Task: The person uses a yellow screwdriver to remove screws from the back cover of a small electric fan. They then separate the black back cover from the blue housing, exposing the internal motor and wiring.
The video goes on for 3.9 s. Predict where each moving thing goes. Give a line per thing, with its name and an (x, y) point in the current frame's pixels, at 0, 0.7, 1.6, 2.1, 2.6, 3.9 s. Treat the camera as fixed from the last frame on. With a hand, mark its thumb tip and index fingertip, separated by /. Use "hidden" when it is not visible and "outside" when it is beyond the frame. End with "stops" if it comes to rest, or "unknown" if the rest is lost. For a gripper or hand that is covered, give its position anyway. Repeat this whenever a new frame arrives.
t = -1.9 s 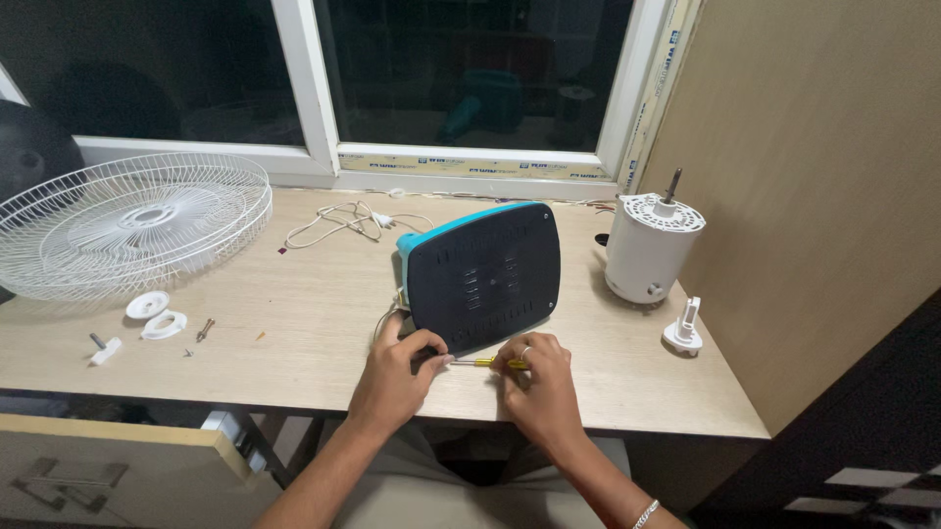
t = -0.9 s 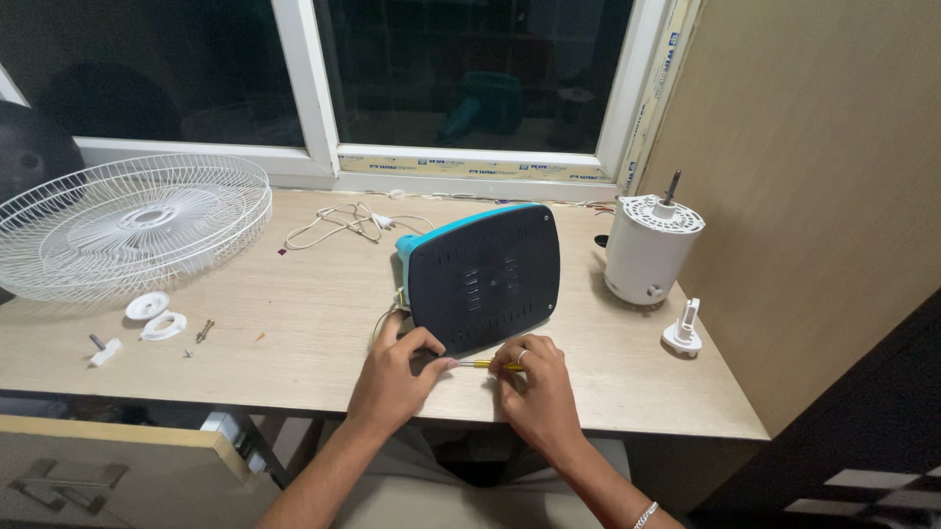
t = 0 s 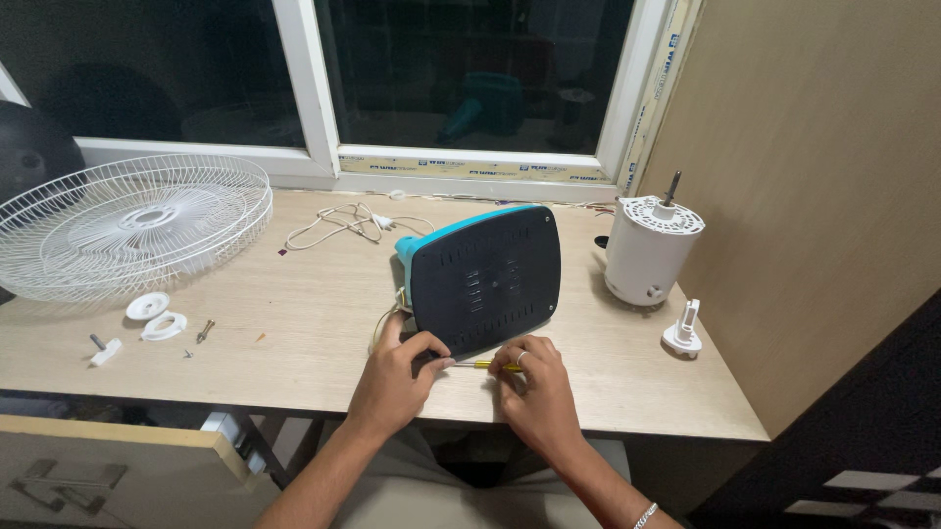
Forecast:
yellow screwdriver: (490, 364) (476, 364) (466, 367) stops
left hand: (451, 366)/(441, 357) (455, 369)/(442, 360) (453, 364)/(432, 353) (443, 354)/(422, 353) (437, 350)/(419, 354) (428, 345)/(420, 339)
right hand: (502, 377)/(496, 376) (483, 387)/(482, 376) (497, 401)/(466, 375) (493, 399)/(465, 376) stops

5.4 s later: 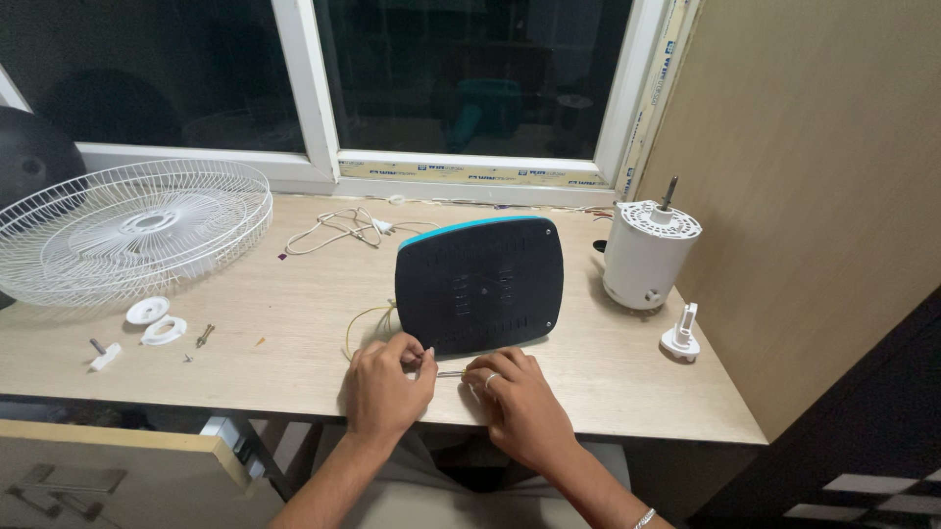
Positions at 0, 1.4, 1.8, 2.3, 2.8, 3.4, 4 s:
left hand: (427, 356)/(420, 360) (429, 355)/(420, 367) (429, 356)/(420, 366) (430, 355)/(418, 366) (415, 343)/(413, 349) (413, 343)/(413, 350) (406, 325)/(408, 333)

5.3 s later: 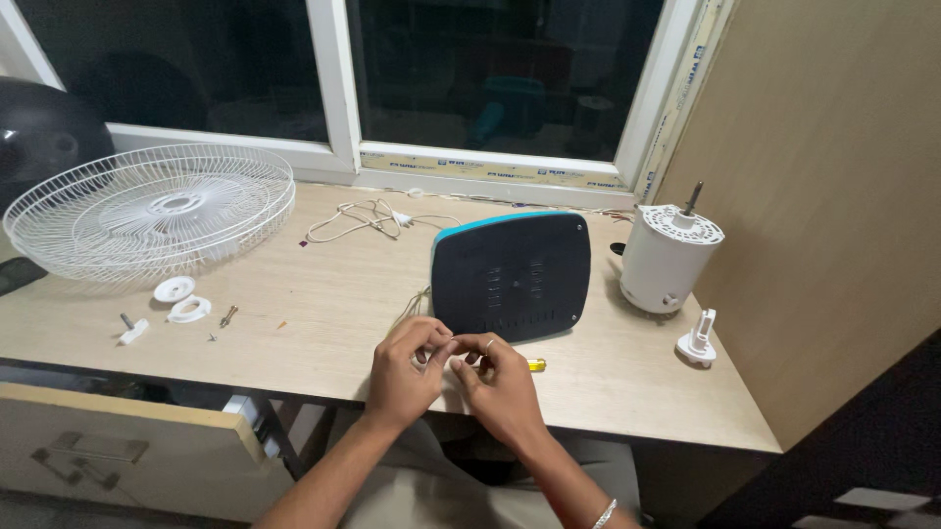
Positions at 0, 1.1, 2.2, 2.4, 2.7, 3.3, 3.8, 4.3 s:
teal fan base with black cover: (510, 276) (510, 276) (510, 276) (510, 276) (510, 276) (510, 276) (512, 278) (475, 275)
small metal screw: (453, 339) (181, 342) (196, 333) (201, 335) (210, 338) stops
left hand: (451, 345)/(444, 340) (182, 345)/(170, 334) (192, 337)/(182, 328) (201, 333)/(191, 328) (328, 323)/(320, 320) (431, 306)/(401, 305) (454, 333)/(408, 292) (410, 310)/(372, 300)
right hand: (456, 364)/(455, 346) (271, 359)/(268, 332) (294, 353)/(280, 336) (292, 355)/(285, 336) (331, 377)/(326, 350) (492, 341)/(475, 334) (570, 311)/(579, 302) (536, 326)/(537, 327)

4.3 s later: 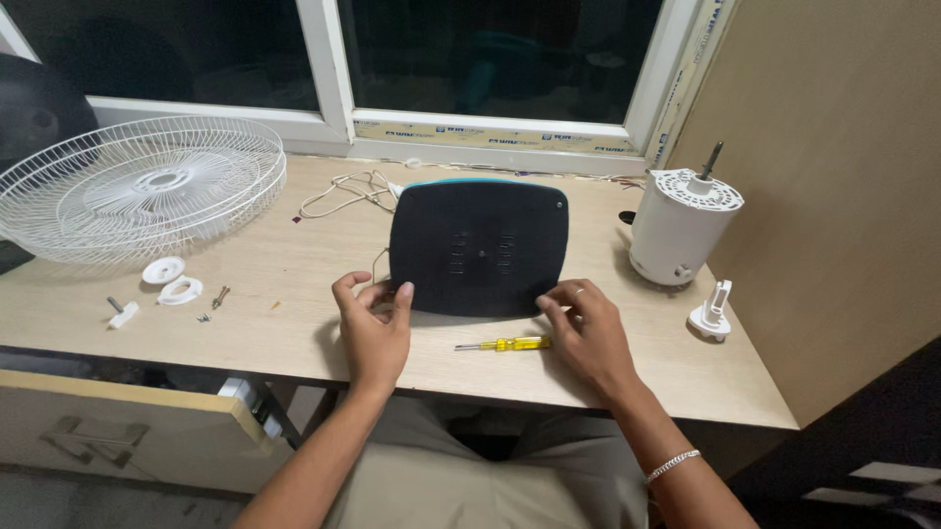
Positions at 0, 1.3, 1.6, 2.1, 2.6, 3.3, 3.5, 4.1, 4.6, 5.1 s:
teal fan base with black cover: (478, 248) (448, 246) (448, 246) (448, 246) (452, 249) (446, 240) (443, 235) (452, 234) (460, 232) (465, 231)
yellow screwdriver: (506, 344) (560, 273) (585, 271) (569, 278) (560, 281) (520, 285) (497, 299) (488, 318) (492, 317) (505, 322)
left hand: (410, 287)/(370, 276) (445, 322)/(434, 331) (438, 313)/(422, 311) (414, 303)/(354, 282) (417, 303)/(351, 269) (412, 300)/(352, 262) (414, 285)/(354, 248) (450, 316)/(384, 257) (436, 294)/(401, 261) (435, 308)/(406, 260)
right hand: (543, 302)/(544, 303) (566, 282)/(558, 289) (597, 271)/(577, 282) (567, 281)/(555, 283) (561, 287)/(550, 290) (522, 300)/(520, 303) (503, 316)/(504, 315) (489, 330)/(500, 321) (493, 330)/(499, 309) (485, 337)/(494, 310)

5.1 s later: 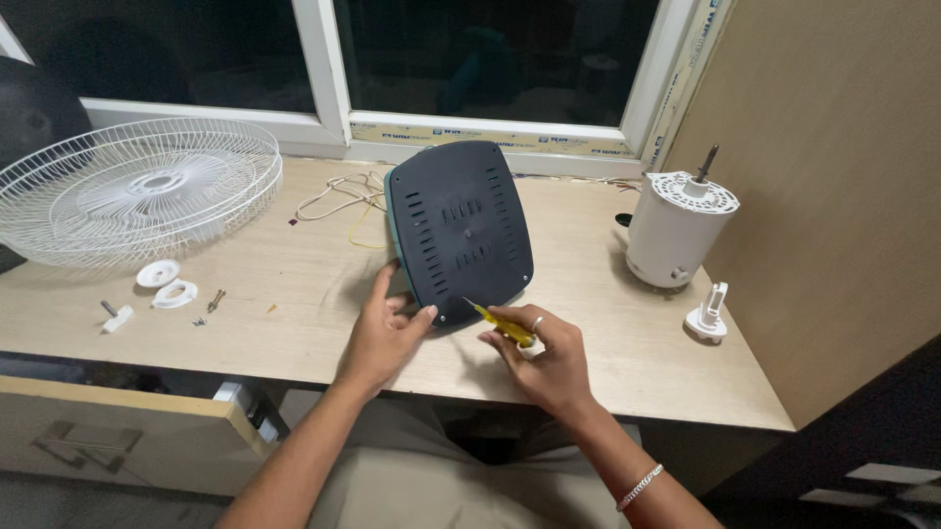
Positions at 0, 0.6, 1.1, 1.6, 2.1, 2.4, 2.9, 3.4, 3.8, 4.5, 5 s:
yellow screwdriver: (501, 323) (508, 326) (497, 315) (491, 332) (502, 328) (499, 324) (497, 326) (491, 334) (483, 341) stops
left hand: (431, 310)/(401, 261) (434, 322)/(399, 263) (439, 322)/(413, 282) (438, 322)/(416, 274) (439, 326)/(422, 281) (440, 324)/(422, 283) stops
right hand: (481, 339)/(490, 311) (493, 324)/(498, 322) (487, 327)/(496, 314) (478, 339)/(488, 328) (490, 318)/(502, 334) (497, 310)/(503, 331) (489, 318)/(496, 332) (476, 335)/(487, 333) (470, 347)/(484, 339) (465, 360)/(483, 335) (470, 354)/(480, 332)

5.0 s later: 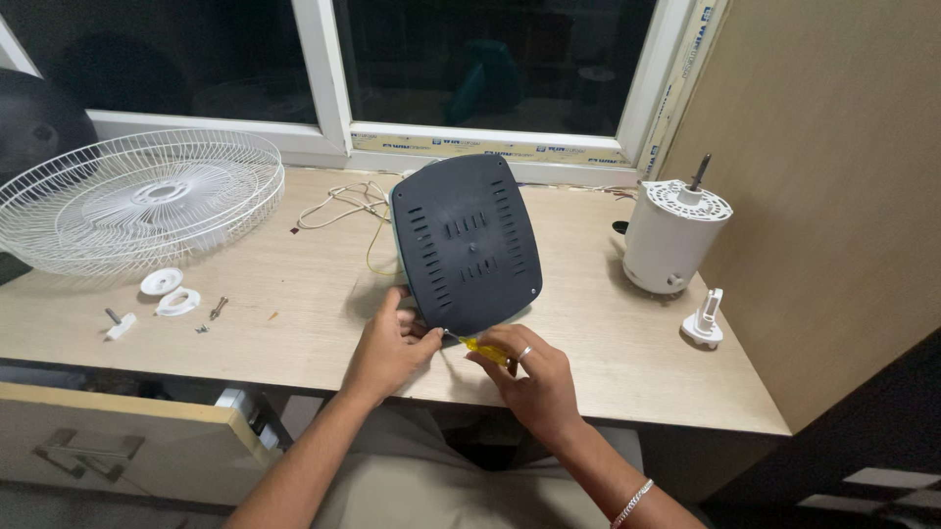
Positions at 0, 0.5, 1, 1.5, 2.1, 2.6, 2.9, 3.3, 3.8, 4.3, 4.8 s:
right hand: (470, 360)/(480, 338) (477, 352)/(477, 329) (477, 358)/(483, 329) (474, 358)/(484, 332) (482, 352)/(476, 326) (479, 359)/(480, 317) (480, 357)/(480, 327) (482, 350)/(488, 320) stops

